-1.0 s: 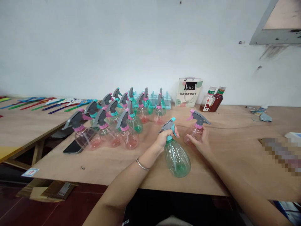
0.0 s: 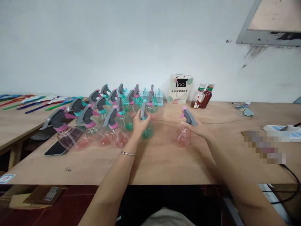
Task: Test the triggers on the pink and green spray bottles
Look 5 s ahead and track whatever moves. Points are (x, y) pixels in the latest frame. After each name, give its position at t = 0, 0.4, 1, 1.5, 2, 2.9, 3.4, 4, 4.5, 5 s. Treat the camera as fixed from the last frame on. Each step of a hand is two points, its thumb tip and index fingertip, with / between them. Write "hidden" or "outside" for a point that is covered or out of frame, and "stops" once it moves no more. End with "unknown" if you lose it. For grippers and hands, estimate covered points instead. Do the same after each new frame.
green spray bottle: (147, 126) (147, 126) (147, 126) (147, 126) (148, 126) (148, 127) (149, 126) (151, 126) (156, 128) (180, 134)
pink spray bottle: (185, 131) (186, 131) (187, 130) (180, 126) (179, 124) (184, 125) (215, 120) (213, 110) (214, 106) (214, 105)
left hand: (150, 115)/(148, 114) (150, 115)/(147, 116) (150, 115)/(147, 115) (150, 116)/(148, 115) (151, 116)/(148, 116) (151, 115)/(148, 115) (152, 115)/(148, 115) (156, 117)/(151, 115) (162, 121)/(156, 119) (186, 148)/(178, 129)
right hand: (181, 123)/(181, 112) (179, 119)/(178, 116) (185, 114)/(183, 112) (180, 110)/(176, 108) (181, 110)/(179, 107) (183, 110)/(180, 108) (215, 105)/(216, 102) (208, 113)/(220, 111) (211, 107)/(221, 107) (172, 122)/(171, 115)

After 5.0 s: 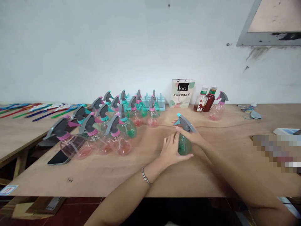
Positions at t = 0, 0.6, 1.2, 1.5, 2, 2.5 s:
green spray bottle: (183, 139) (182, 140) (184, 136) (184, 135) (185, 132) (184, 132)
pink spray bottle: (152, 115) (154, 115) (160, 131) stops
left hand: (190, 155)/(182, 134) (161, 118)/(152, 111) (167, 136)/(156, 127) stops
right hand: (175, 128)/(174, 120) (181, 117)/(173, 111) (185, 117)/(183, 112) stops

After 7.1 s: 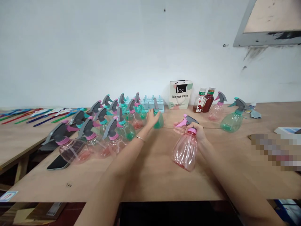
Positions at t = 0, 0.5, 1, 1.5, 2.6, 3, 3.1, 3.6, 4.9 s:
pink spray bottle: (187, 148) (187, 147) (185, 149) (182, 148) (244, 139) (253, 138) (252, 135) (250, 130) (248, 130)
green spray bottle: (157, 117) (156, 136) (157, 136) (157, 136) (157, 137) (157, 137) (157, 137) (157, 137) (171, 142)
left hand: (160, 112)/(157, 112) (162, 137)/(157, 128) (162, 138)/(157, 128) (162, 138)/(157, 128) (162, 138)/(157, 129) (162, 137)/(156, 129) (162, 138)/(156, 129) (162, 138)/(157, 129) (126, 144)/(112, 134)
right hand: (187, 128)/(181, 123) (186, 130)/(184, 129) (187, 131)/(183, 127) (185, 131)/(181, 127) (252, 117)/(254, 117) (256, 123)/(259, 121) unknown

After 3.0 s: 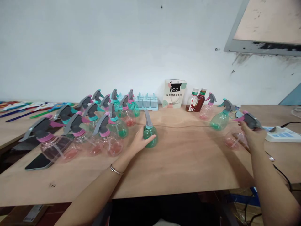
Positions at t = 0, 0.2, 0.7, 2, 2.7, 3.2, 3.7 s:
pink spray bottle: (236, 135) (236, 133) (234, 128) stops
green spray bottle: (150, 134) (150, 134) (151, 134) (163, 139) (160, 137) (160, 136) (162, 132)
pink spray bottle: (111, 141) (111, 141) (111, 141) (108, 140) (141, 130) stops
left hand: (155, 135)/(150, 127) (155, 135)/(150, 127) (155, 135)/(150, 127) (118, 141)/(103, 130) (149, 134)/(142, 125) (149, 134)/(142, 126) (148, 134)/(142, 128)

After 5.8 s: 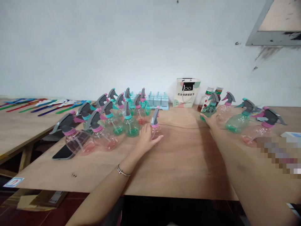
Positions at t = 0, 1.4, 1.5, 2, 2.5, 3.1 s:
pink spray bottle: (154, 130) (177, 141) (178, 140) (181, 138) (183, 133) (180, 134)
green spray bottle: (130, 124) (143, 129) (149, 132) (152, 135) stops
left hand: (161, 135)/(155, 126) (147, 124)/(143, 121) (153, 127)/(149, 123) (156, 130)/(153, 126) stops

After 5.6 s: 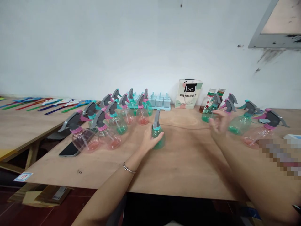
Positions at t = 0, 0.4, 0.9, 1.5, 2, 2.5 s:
green spray bottle: (158, 135) (170, 137) (173, 138) (179, 139) stops
pink spray bottle: (142, 113) (142, 113) (142, 112) (151, 130) stops
left hand: (162, 132)/(158, 126) (176, 147)/(170, 131) (146, 111)/(135, 103) (158, 131)/(151, 125) stops

